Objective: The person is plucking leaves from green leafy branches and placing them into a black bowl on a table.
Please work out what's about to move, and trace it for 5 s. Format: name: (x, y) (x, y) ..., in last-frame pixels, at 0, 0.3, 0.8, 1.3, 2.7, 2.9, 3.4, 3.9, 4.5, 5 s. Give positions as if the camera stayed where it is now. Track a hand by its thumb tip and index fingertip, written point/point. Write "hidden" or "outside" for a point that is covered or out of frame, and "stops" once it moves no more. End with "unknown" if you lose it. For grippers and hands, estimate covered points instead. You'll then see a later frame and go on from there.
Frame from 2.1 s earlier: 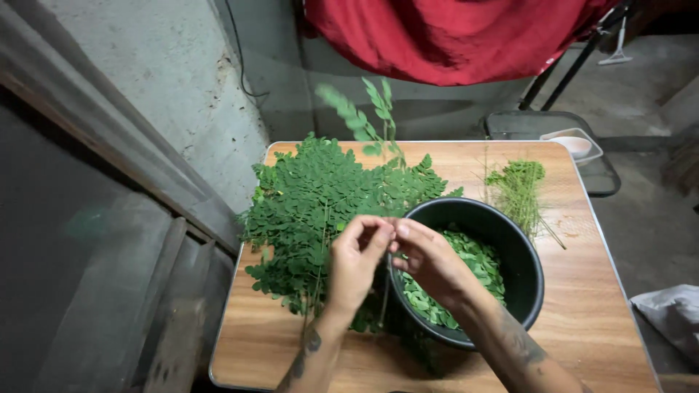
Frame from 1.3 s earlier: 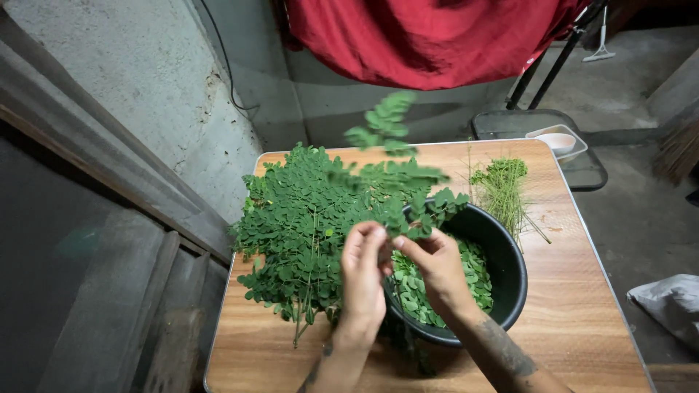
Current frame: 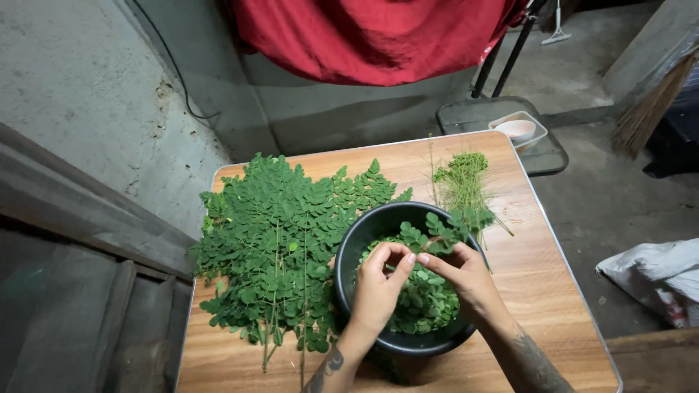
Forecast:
small moringa sprig: (439, 234) (440, 229) (440, 227) (440, 227) (434, 229) (433, 229) (433, 229) (434, 227) (423, 233) (436, 228)
left hand: (414, 258)/(409, 257) (420, 257)/(416, 257) (395, 246)/(402, 247) (399, 252)/(402, 252) (409, 262)/(409, 259) (408, 263)/(407, 264) (402, 258)/(400, 255) (402, 263)/(405, 266) stops
right hand: (426, 260)/(425, 247) (435, 253)/(430, 244) (435, 259)/(431, 253) (436, 261)/(433, 257) (429, 264)/(426, 260) (425, 267)/(423, 264) (426, 265)/(422, 261) (425, 263)/(422, 259) (423, 268)/(419, 256) (428, 261)/(425, 258)

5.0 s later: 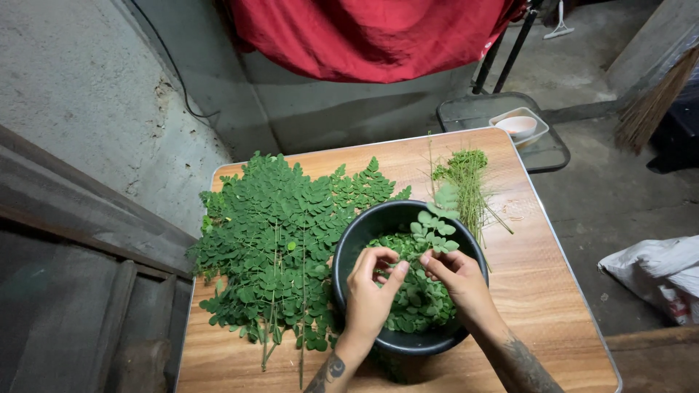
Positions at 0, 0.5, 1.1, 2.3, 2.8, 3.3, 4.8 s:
left hand: (404, 264)/(394, 259) (405, 256)/(402, 256) (392, 250)/(393, 250) (420, 274)/(417, 275) (410, 265)/(408, 255) (403, 247)/(400, 247) (401, 257)/(406, 256)

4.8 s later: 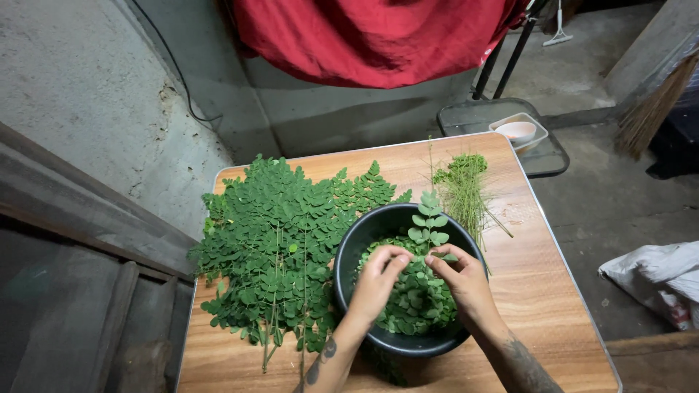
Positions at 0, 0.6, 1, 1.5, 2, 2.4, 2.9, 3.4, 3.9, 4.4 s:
left hand: (402, 258)/(407, 257) (416, 265)/(417, 267) (419, 271)/(414, 272) (395, 251)/(399, 253) (400, 252)/(406, 254) (399, 251)/(404, 253) (405, 254)/(408, 260) (400, 261)/(404, 262) (408, 263)/(407, 264) (417, 276)/(418, 275)
right hand: (430, 260)/(429, 256) (438, 256)/(439, 245) (427, 261)/(425, 257) (428, 261)/(425, 261) (424, 266)/(421, 265) (424, 267)/(421, 266) (422, 268)/(420, 268) (423, 267)/(420, 267) (422, 267)/(418, 266) (425, 263)/(420, 261)

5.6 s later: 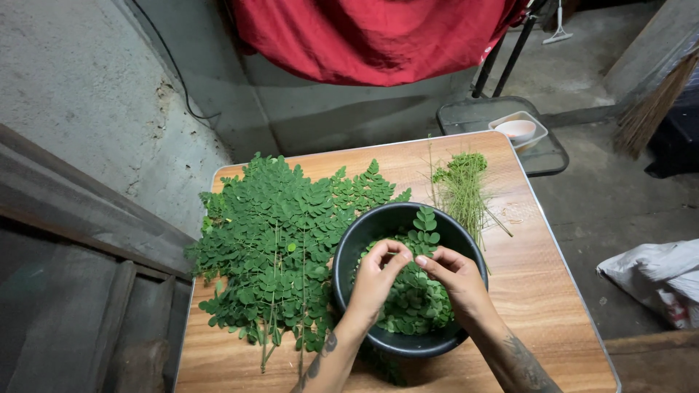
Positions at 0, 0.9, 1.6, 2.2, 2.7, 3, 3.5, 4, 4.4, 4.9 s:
small moringa sprig: (423, 235) (418, 238) (412, 243) (412, 246) (411, 248) (410, 250) stops
left hand: (405, 253)/(406, 254) (399, 241)/(403, 238) (392, 234)/(397, 233) (392, 232)/(397, 229) (386, 225)/(394, 225) (386, 218)/(390, 217) (395, 219)/(399, 218) (400, 226)/(403, 224) (407, 235)/(409, 236) (399, 247)/(403, 245)
right hand: (421, 261)/(427, 266) (418, 268)/(425, 273) (418, 271)/(423, 276) (417, 275)/(425, 281) (417, 277)/(426, 283) (415, 281)/(426, 286) (413, 286)/(424, 290) (414, 283)/(426, 288) (412, 286)/(424, 290) (416, 280)/(425, 285)

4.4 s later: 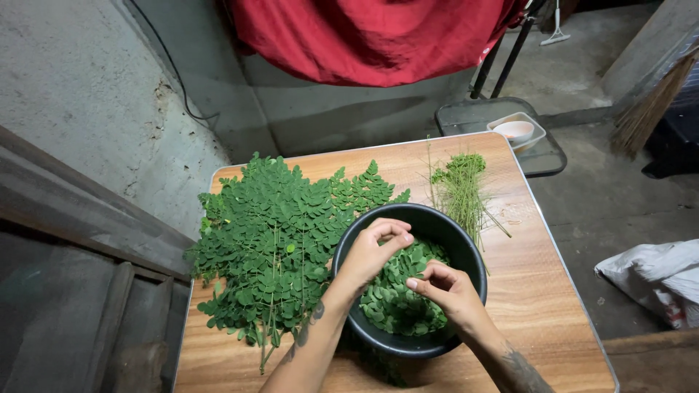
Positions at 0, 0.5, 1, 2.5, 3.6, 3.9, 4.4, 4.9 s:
small moringa sprig: (410, 257) (410, 254) (411, 259) (410, 254) (414, 266) (416, 265) (419, 266) (424, 260)
left hand: (406, 235)/(408, 235) (398, 247)/(402, 245) (406, 256)/(406, 254) (391, 241)/(396, 241) (405, 256)/(413, 262) (401, 251)/(406, 254) (413, 257)/(413, 256) (403, 262)/(400, 237)
right hand: (411, 286)/(423, 290) (415, 280)/(424, 285) (414, 283)/(424, 286) (427, 267)/(423, 267) (425, 275)/(424, 276) (426, 275)/(425, 277) (423, 277)/(424, 279) (437, 260)/(431, 259)

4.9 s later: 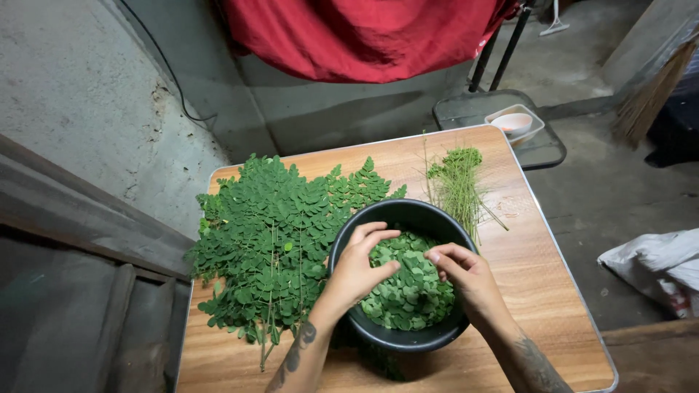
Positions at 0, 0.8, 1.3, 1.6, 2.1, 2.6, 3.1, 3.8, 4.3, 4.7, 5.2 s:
long leafy moringa branch: (300, 262) (300, 262) (300, 262) (300, 262) (316, 255) (311, 213) (392, 222) (381, 224) (374, 241) (329, 244) (308, 244)
small moringa sprig: (421, 258) (478, 171) (475, 190) stops
left hand: (399, 260)/(397, 234) (475, 155)/(474, 162) (431, 155)/(432, 152) (346, 196)/(350, 192) (317, 267)/(312, 271) (330, 261)/(329, 260) (395, 282)/(392, 280) (379, 238)/(377, 237) (376, 259)/(371, 257) (323, 254)/(323, 250) (301, 252)/(304, 247)
right hand: (434, 257)/(428, 256) (547, 232)/(535, 215) (528, 237)/(516, 221) (492, 237)/(480, 222) (424, 251)/(413, 243) (399, 258)/(387, 254) (406, 227)/(403, 226) (396, 238)/(393, 234) (392, 224)/(387, 227) (358, 221)/(358, 227) (335, 223)/(335, 225)

